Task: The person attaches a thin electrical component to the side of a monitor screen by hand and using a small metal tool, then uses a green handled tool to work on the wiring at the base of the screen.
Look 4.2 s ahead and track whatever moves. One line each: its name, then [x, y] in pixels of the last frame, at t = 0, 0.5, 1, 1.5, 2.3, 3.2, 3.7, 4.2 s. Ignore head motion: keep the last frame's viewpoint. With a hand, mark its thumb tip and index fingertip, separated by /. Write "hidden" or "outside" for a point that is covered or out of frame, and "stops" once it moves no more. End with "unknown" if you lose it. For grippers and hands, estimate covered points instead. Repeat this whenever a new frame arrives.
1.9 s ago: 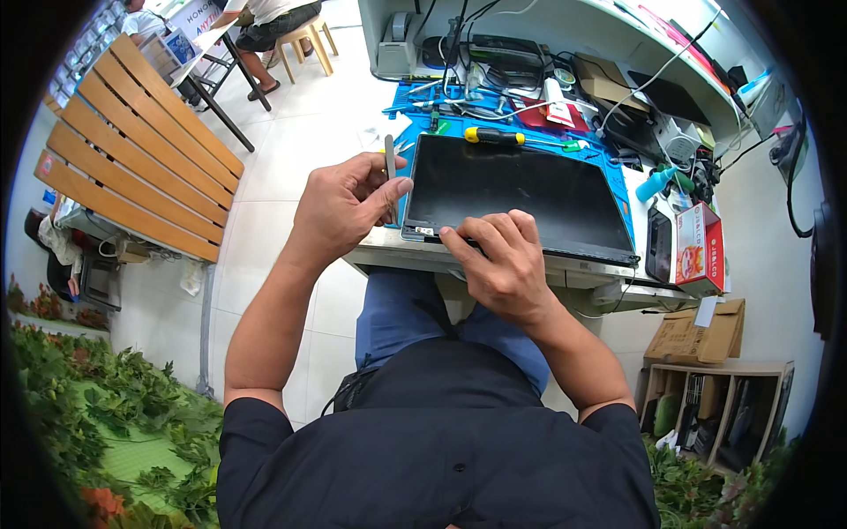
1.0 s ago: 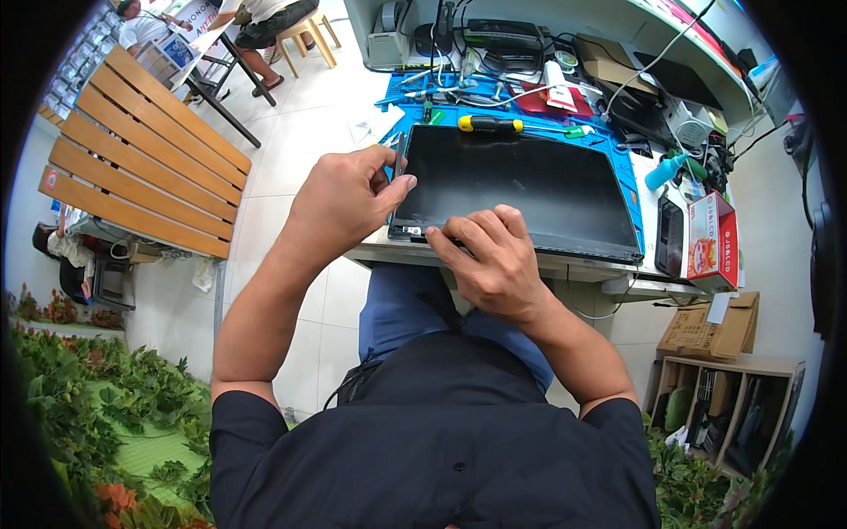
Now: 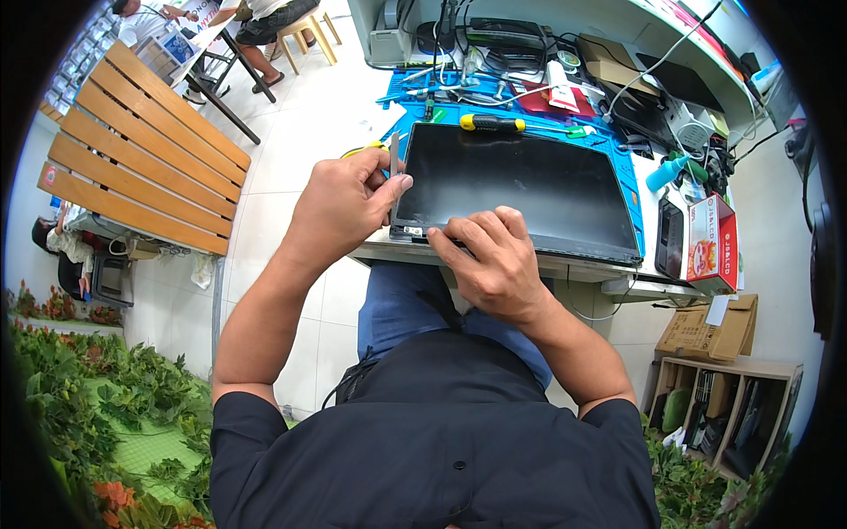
flat metal tweezers: [394, 165] [392, 168] [395, 169] [364, 182] [369, 200] [618, 252] [621, 254] [625, 258]
left hand: [405, 180]/[396, 177] [405, 188]/[397, 182] [408, 186]/[396, 180] [377, 203]/[369, 194] [370, 196]/[365, 175] [613, 261]/[630, 245] [612, 261]/[633, 248] [614, 261]/[634, 254]
right hand: [454, 250]/[440, 233] [458, 253]/[440, 233] [454, 252]/[438, 232] [426, 267]/[425, 246] [632, 290]/[641, 279] [620, 282]/[623, 275] stops

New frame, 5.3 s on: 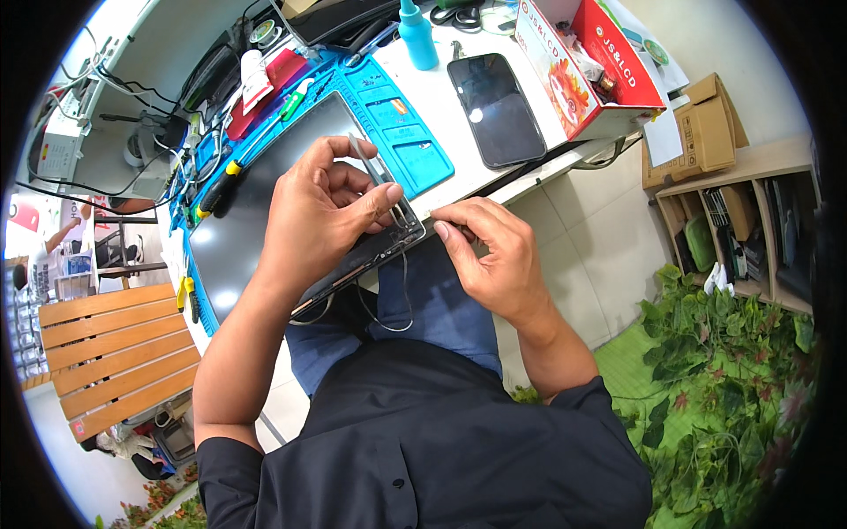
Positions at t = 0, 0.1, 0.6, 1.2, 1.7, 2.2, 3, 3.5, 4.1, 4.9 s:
flat metal tweezers: [379, 183] [376, 180] [373, 180] [371, 182] [369, 184] [378, 177] [374, 182] [381, 177] [382, 177] [405, 215]
left hand: [394, 189]/[371, 154] [394, 186]/[368, 155] [394, 186]/[368, 160] [392, 189]/[367, 160] [386, 192]/[362, 158] [398, 187]/[374, 152] [397, 191]/[369, 154] [408, 183]/[375, 150] [406, 187]/[375, 151] [388, 221]/[422, 204]

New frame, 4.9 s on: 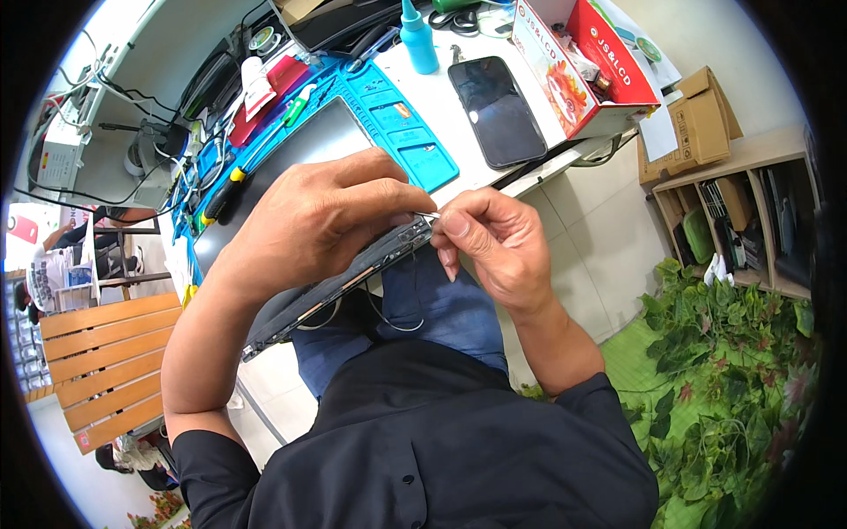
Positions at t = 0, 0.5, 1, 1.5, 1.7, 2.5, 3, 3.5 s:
left hand: [396, 222]/[430, 204] [381, 215]/[405, 210] [375, 214]/[405, 212] [367, 221]/[408, 214] [366, 220]/[406, 214] [370, 220]/[411, 215] [374, 237]/[404, 218] [376, 231]/[405, 216]
right hand: [454, 214]/[437, 224] [455, 249]/[440, 265] [455, 246]/[442, 260] [447, 245]/[441, 256] [447, 244]/[441, 255] [441, 243]/[436, 253] [440, 241]/[435, 249] [439, 242]/[440, 245]

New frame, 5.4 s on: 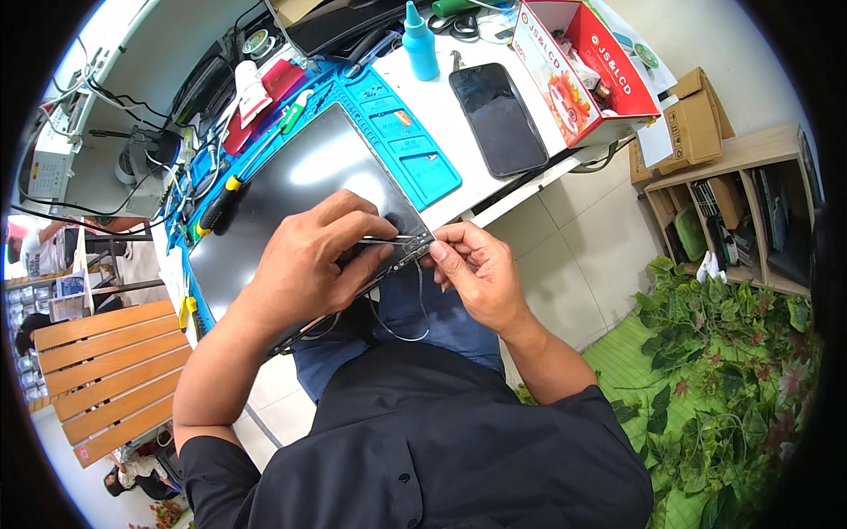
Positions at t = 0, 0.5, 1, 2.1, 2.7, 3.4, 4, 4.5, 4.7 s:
flat metal tweezers: [384, 241] [375, 243] [376, 244] [387, 246] [394, 245] [403, 243] [405, 244] [404, 244] hidden

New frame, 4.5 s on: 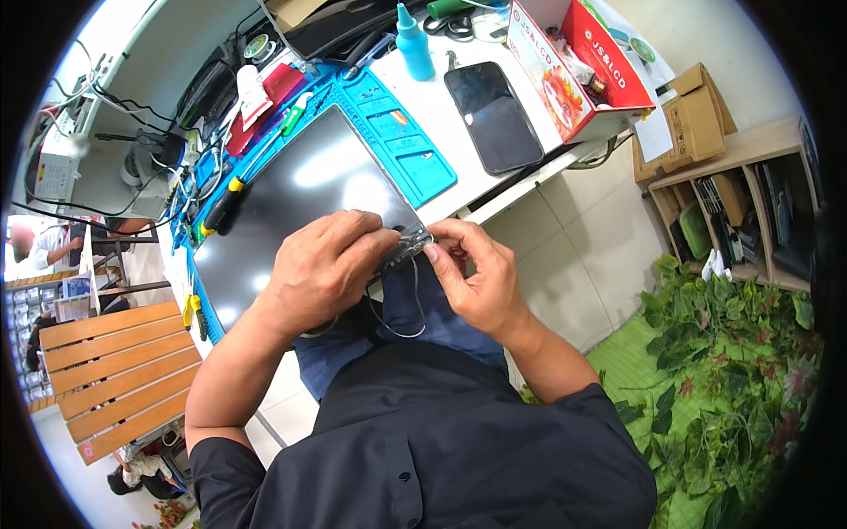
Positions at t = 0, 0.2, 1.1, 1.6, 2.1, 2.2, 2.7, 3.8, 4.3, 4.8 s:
flat metal tweezers: [402, 241] hidden hidden [400, 238] [356, 232] [358, 233] [371, 236] [394, 224] [388, 223] [382, 222]
left hand: [375, 254]/[394, 236] [377, 259]/[392, 239] [380, 255]/[388, 238] [382, 248]/[387, 235] [364, 248]/[377, 220] [356, 271]/[378, 205] [389, 246]/[398, 219] [396, 235]/[400, 211] [398, 233]/[395, 216] [393, 230]/[392, 219]

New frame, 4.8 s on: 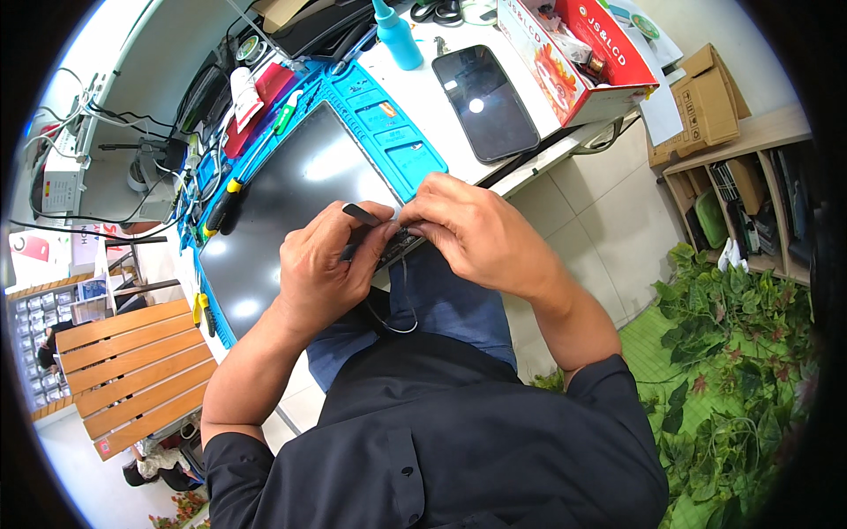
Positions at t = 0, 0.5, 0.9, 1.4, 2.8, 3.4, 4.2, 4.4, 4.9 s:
flat metal tweezers: [372, 218] [369, 218] [364, 217] [355, 219] [349, 214] [367, 215] [378, 208] [373, 210] [361, 218]
left hand: [384, 226]/[381, 215] [384, 226]/[380, 216] [382, 225]/[378, 214] [375, 226]/[369, 211] [370, 226]/[362, 208] [384, 229]/[375, 209] [397, 222]/[379, 213] [396, 221]/[377, 213] [388, 221]/[369, 210]
right hand: [422, 229]/[410, 222] [415, 226]/[415, 220] [417, 226]/[420, 217] [421, 228]/[417, 211] [444, 216]/[447, 216] [450, 244]/[445, 240] [424, 231]/[407, 239] stops

